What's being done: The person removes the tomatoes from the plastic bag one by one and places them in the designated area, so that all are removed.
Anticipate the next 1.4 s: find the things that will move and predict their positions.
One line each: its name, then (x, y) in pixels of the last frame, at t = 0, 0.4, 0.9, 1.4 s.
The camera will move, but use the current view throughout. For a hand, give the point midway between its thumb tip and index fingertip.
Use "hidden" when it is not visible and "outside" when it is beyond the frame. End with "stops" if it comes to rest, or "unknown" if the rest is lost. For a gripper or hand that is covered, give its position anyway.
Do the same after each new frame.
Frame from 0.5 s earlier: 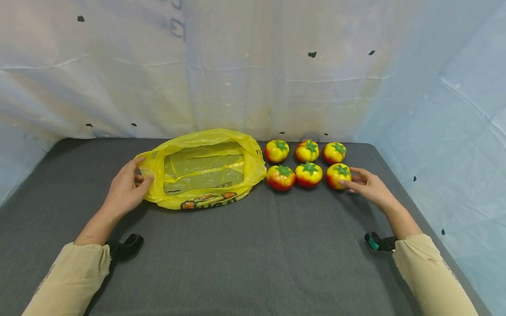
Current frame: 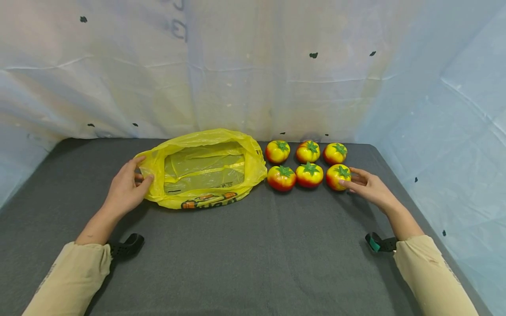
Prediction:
right hand: (343, 175) (344, 171) (339, 158) (320, 156)

